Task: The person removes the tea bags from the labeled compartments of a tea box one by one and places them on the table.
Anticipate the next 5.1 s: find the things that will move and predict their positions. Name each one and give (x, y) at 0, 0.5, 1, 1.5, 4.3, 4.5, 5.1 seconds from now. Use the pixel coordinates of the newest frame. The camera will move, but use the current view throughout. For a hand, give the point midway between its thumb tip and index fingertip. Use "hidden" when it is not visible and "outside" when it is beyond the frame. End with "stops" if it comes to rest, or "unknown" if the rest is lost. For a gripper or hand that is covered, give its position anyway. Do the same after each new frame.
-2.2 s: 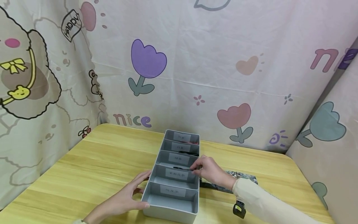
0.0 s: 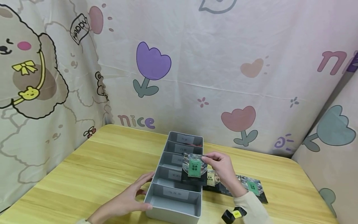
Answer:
black tea bag with green label: (194, 169) (211, 165) (235, 173) (249, 175) hidden (278, 190) (278, 190)
right hand: (200, 159) (216, 159) (239, 166) (255, 169) unknown

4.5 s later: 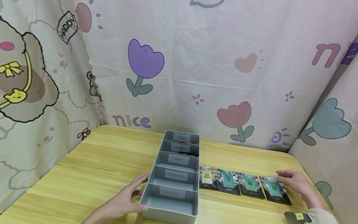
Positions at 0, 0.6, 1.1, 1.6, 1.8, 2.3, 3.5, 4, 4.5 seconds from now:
right hand: (274, 175) (252, 164) (221, 154) (199, 153) (194, 153) (191, 155) (190, 155) (192, 154) (194, 147)

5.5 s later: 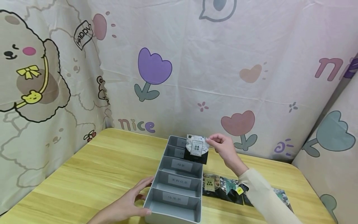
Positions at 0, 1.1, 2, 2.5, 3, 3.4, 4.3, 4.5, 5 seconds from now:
black tea bag with white label: (196, 149) (214, 172) (217, 187) (213, 193) (214, 203) (212, 209) stops
right hand: (204, 142) (223, 164) (224, 179) (221, 185) (220, 194) (217, 199) stops

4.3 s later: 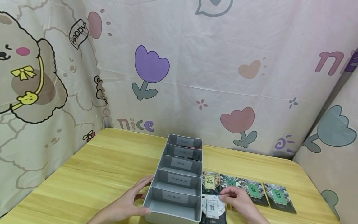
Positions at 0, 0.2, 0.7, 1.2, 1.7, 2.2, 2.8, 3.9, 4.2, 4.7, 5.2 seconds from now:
right hand: (217, 199) (217, 198) (217, 198) (218, 195) (216, 184) (209, 165) (195, 160) (191, 163) stops

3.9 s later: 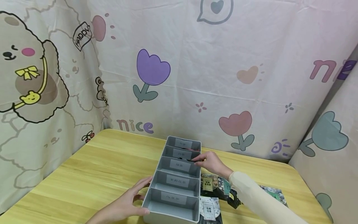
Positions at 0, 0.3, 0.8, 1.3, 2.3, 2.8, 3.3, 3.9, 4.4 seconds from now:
black tea bag with white label: (187, 159) (187, 159) (187, 160) (188, 159) (191, 152) (194, 155) (201, 161) (205, 172) (213, 180)
right hand: (190, 165) (190, 165) (191, 165) (191, 162) (196, 147) (199, 147) (207, 153) (211, 163) (219, 171)

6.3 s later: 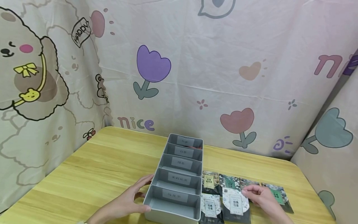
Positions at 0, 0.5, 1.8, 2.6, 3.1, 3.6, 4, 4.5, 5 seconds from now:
black tea bag with white label: (236, 205) (237, 210) stops
right hand: (239, 194) (239, 200) (240, 201) (239, 193) (225, 176) (216, 164) (214, 153) (198, 147) (194, 150)

